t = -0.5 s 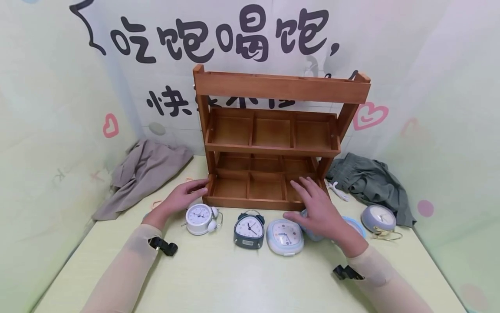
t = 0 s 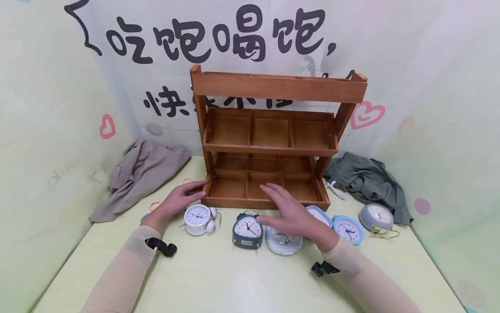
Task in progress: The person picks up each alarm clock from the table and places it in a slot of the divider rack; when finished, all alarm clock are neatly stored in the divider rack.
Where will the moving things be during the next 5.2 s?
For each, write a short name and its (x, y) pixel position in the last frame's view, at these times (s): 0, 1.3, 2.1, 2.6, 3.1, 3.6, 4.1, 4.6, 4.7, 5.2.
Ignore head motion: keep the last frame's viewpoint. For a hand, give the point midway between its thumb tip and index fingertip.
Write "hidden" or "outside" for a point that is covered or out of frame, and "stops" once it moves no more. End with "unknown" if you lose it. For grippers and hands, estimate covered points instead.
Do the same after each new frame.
small white twin-bell alarm clock: (198, 219) (198, 219) (202, 220) (225, 197) (231, 179) (230, 183) (226, 187) stops
right hand: (259, 204) (200, 221) (201, 220) (223, 200) (231, 181) (230, 184) (225, 187) (237, 181) (242, 181) (251, 194)

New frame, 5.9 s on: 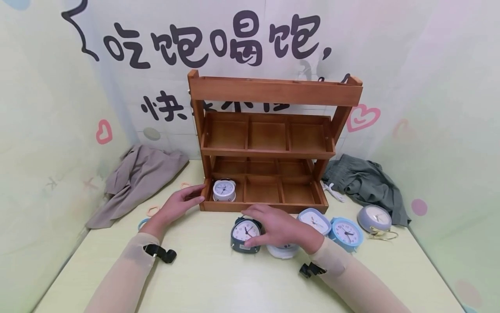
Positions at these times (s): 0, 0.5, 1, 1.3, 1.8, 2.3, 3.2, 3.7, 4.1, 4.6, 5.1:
dark green triangular alarm clock: (246, 235) (246, 234) (247, 235) (253, 221) (264, 188) stops
right hand: (243, 229) (243, 236) (244, 236) (248, 221) (261, 189) (261, 187) (266, 185) (280, 197) (281, 219) (278, 245) (279, 246)

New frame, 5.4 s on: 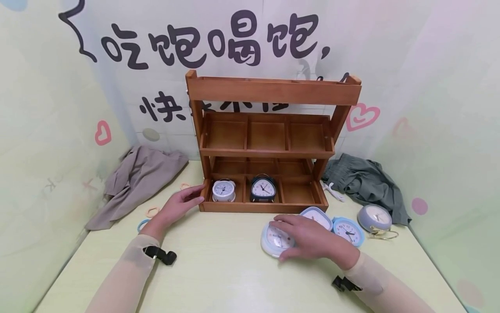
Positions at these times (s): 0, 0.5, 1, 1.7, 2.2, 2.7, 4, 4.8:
pale blue oval alarm clock: (278, 240) (276, 242) (272, 242) (272, 243) (274, 243) (274, 243) (300, 186) (298, 191)
right hand: (275, 243) (278, 244) (274, 245) (272, 247) (273, 246) (273, 247) (300, 187) (299, 195)

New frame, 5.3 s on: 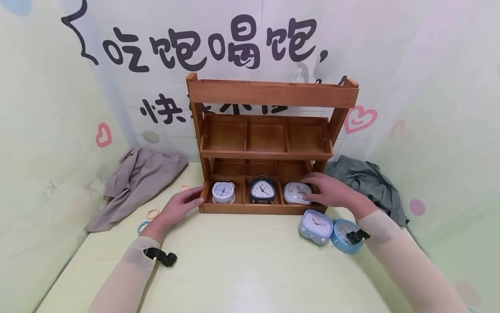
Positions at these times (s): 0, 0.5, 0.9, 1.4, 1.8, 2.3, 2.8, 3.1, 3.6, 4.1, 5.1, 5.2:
lavender square alarm clock: (316, 227) (316, 227) (315, 227) (309, 227) (301, 227) (296, 228) (281, 203) (266, 177) (236, 134) (226, 131) (225, 135) (225, 135)
right hand: (304, 192) (316, 217) (315, 225) (306, 227) (300, 229) (296, 228) (282, 205) (266, 179) (236, 135) (224, 130) (223, 134) (225, 134)

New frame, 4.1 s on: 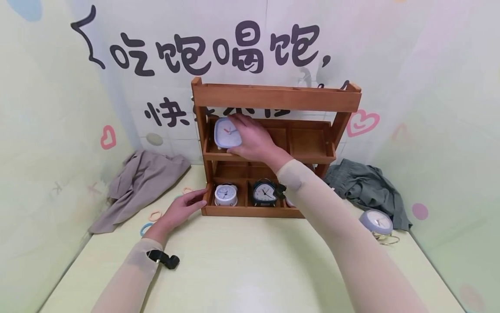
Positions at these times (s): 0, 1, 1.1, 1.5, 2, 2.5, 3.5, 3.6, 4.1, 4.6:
bright blue round twin-bell alarm clock: (346, 242) (346, 242) (346, 242) (346, 242) (346, 242) (346, 242) (348, 237) (348, 238) (344, 232) (335, 200)
right hand: (227, 133) (227, 136) (228, 137) (253, 151) (315, 180) (336, 217) (344, 241) (344, 241) (340, 234) (331, 203)

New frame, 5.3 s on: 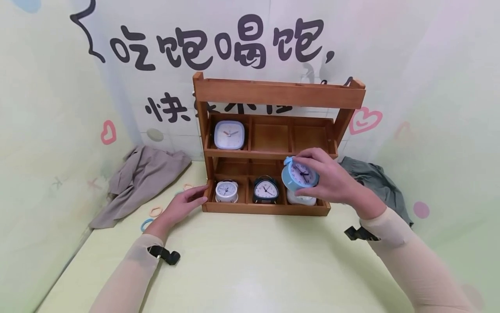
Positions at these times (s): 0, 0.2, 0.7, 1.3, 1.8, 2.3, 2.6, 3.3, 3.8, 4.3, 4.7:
bright blue round twin-bell alarm clock: (300, 175) (296, 173) (286, 148) (274, 131) (270, 131) (270, 132) (270, 133) stops
right hand: (295, 180) (292, 178) (280, 150) (267, 135) (263, 135) (262, 136) (263, 136) (282, 140) (339, 173) (362, 202) (373, 215)

